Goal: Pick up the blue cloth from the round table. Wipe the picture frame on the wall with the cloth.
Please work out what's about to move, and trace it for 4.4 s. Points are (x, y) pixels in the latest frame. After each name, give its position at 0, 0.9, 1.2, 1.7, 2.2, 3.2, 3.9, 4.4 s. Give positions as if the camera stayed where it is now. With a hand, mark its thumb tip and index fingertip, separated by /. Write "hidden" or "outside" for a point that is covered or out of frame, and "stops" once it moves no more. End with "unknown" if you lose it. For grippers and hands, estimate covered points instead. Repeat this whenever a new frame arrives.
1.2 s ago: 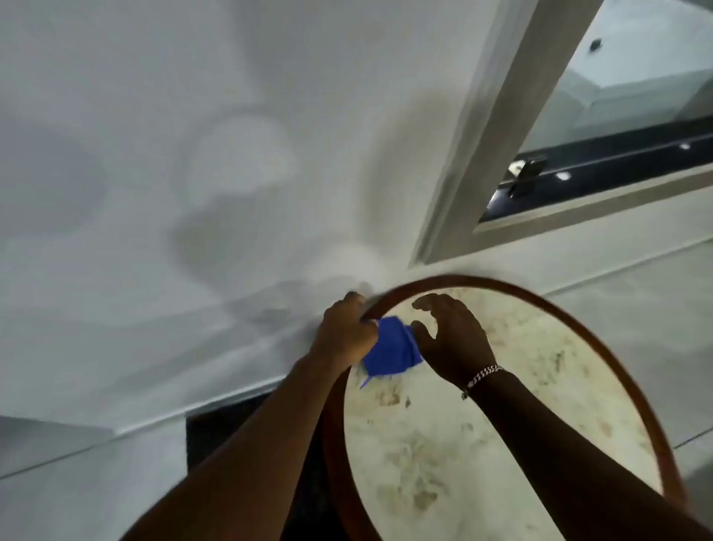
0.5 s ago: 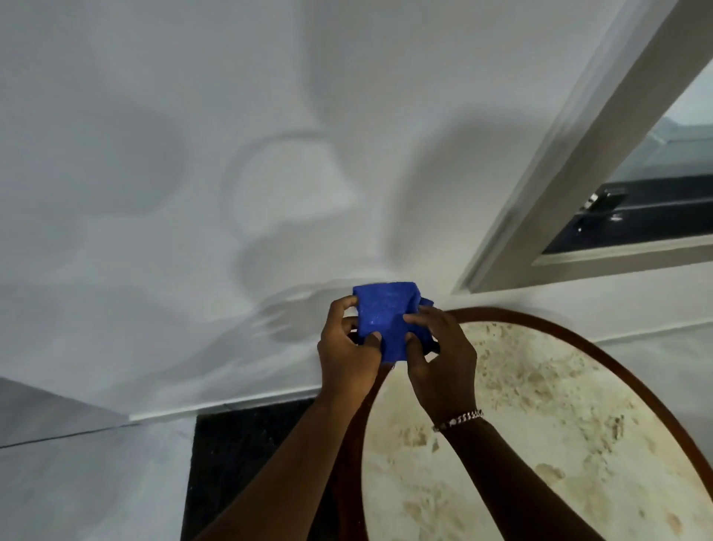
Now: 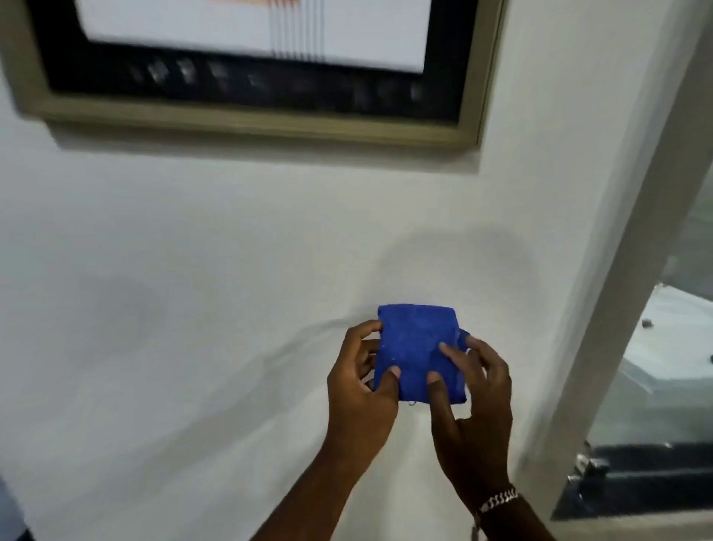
blue cloth: (419, 351) (419, 120) (411, 107) (405, 115) (390, 118) (356, 115) (299, 102) (266, 105)
left hand: (397, 364)/(389, 323) (359, 61)/outside outside outside outside outside outside outside
right hand: (433, 373)/(444, 345) (415, 156)/(418, 101) (367, 119)/(400, 83) (370, 121)/(390, 89) (359, 128)/(381, 98) (325, 107)/(352, 96) (250, 104)/(286, 85) (225, 104)/(258, 83)

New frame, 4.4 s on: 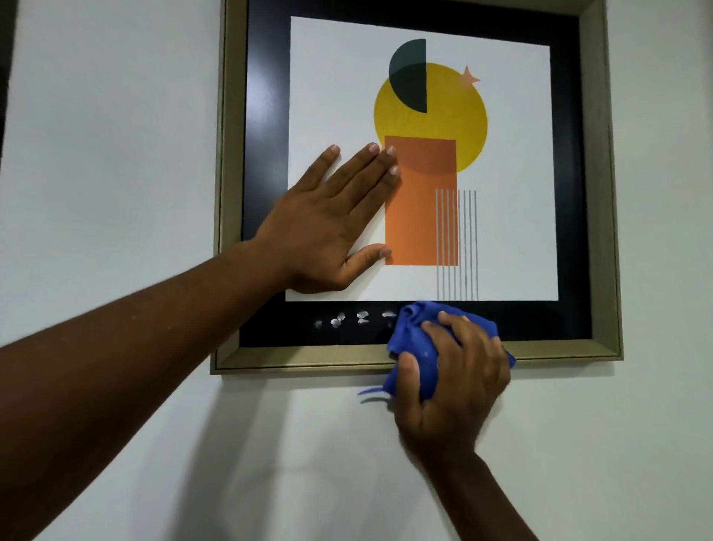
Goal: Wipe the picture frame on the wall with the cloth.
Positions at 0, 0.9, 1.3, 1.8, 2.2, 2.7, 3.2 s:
blue cloth: (443, 347) (394, 351) (373, 343) (283, 354) (391, 360) (433, 364) outside
left hand: (387, 243)/(391, 163) (366, 247)/(367, 165) (360, 242)/(362, 163) (359, 240)/(363, 166) (356, 241)/(359, 169) (426, 375)/(397, 322) outside/(565, 516)
right hand: (407, 349)/(425, 323) (361, 347)/(377, 321) (336, 351)/(353, 321) (240, 374)/(257, 334) (364, 366)/(377, 336) (439, 388)/(456, 328) outside/(651, 518)

